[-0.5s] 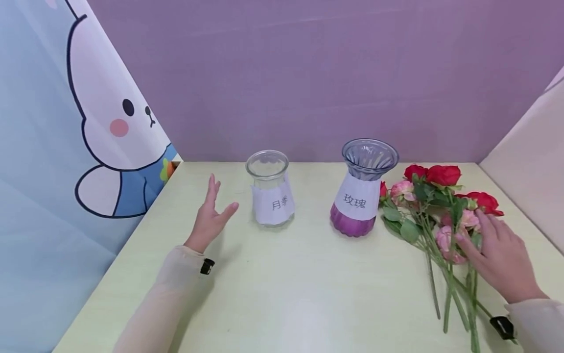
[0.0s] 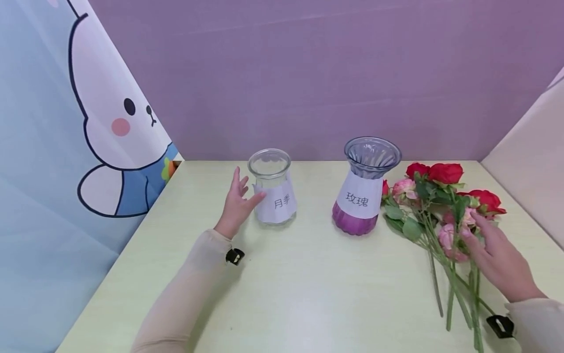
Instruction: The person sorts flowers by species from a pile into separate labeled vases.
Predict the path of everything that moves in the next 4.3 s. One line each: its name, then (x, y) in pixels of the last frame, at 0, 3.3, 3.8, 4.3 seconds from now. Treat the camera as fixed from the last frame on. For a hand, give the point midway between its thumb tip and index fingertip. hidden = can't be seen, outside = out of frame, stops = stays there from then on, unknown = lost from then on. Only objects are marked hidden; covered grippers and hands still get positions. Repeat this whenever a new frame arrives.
pink rose sprig: (460, 237) (468, 238) (468, 231) (469, 225)
left hand: (249, 178) (267, 185) stops
right hand: (467, 221) (471, 271) unknown

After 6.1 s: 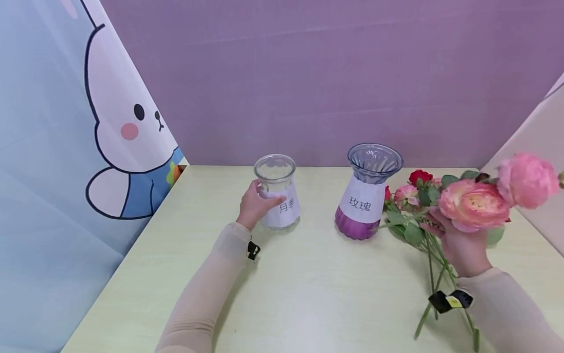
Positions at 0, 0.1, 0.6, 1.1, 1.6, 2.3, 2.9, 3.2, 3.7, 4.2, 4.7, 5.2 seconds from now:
pink rose sprig: (480, 203) (472, 199) (439, 185) (423, 172) (422, 165) (406, 134) (377, 123) (367, 123) (347, 126) (324, 130) (310, 137) (289, 129)
right hand: (436, 202) (427, 202) (390, 194) (374, 179) (374, 167) (362, 138) (341, 135) (333, 139) (319, 145) (305, 149) (293, 152) (282, 157)

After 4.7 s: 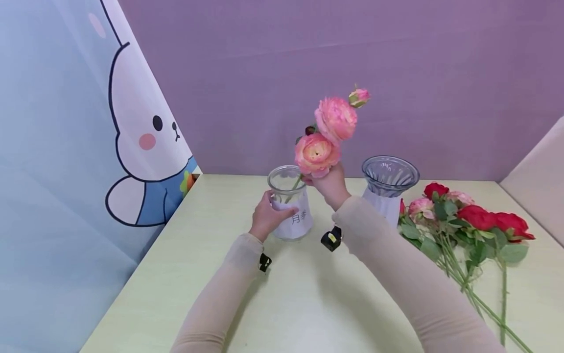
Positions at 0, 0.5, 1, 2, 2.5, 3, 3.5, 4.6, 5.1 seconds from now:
pink rose sprig: (321, 147) (300, 138) (271, 171) stops
left hand: (285, 200) (284, 200) (284, 199) (284, 199) (283, 200) (283, 200) (282, 199) (280, 218) (333, 225)
right hand: (304, 161) (293, 166) (295, 172) (331, 220) (370, 250) (416, 269) (444, 272) (445, 256) (440, 251)

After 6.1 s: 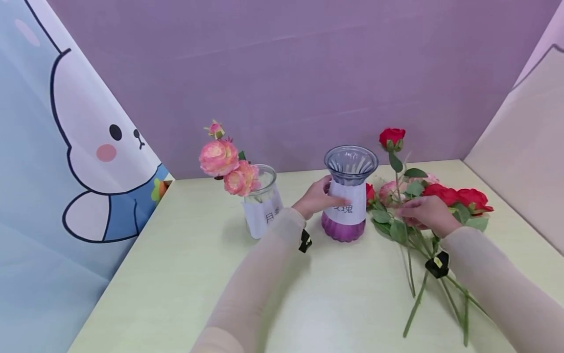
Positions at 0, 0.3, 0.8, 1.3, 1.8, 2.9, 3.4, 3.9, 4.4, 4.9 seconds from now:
red rosebud with long stem: (400, 200) (409, 190) (425, 166) (455, 137) (470, 111) (480, 100) (457, 91) (440, 85) (407, 91) (388, 104)
right hand: (396, 213) (401, 204) (413, 181) (436, 154) (449, 124) (470, 96) (432, 104) (403, 114) (381, 124) (369, 144)

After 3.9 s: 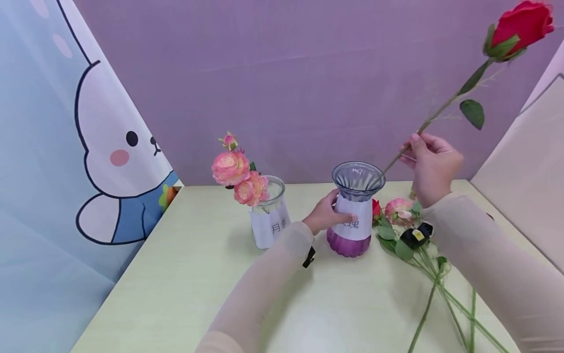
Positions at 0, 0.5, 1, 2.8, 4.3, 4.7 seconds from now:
red rosebud with long stem: (445, 106) (414, 110) (395, 121) (380, 144) stops
right hand: (409, 132) (387, 141) (376, 159) unknown

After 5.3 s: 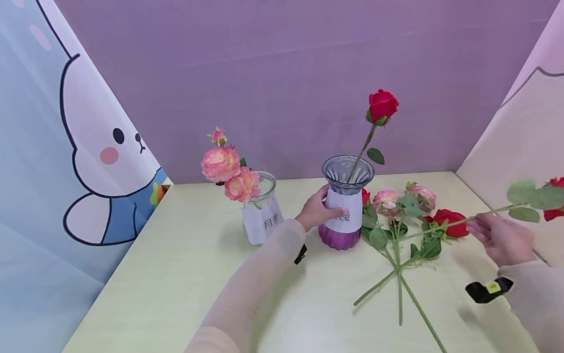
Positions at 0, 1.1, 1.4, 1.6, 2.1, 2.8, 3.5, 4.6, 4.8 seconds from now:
open red rose with leafy stem: hidden (494, 213) (491, 188) (489, 171) (468, 144) (451, 127) (418, 125) (393, 146) (393, 146)

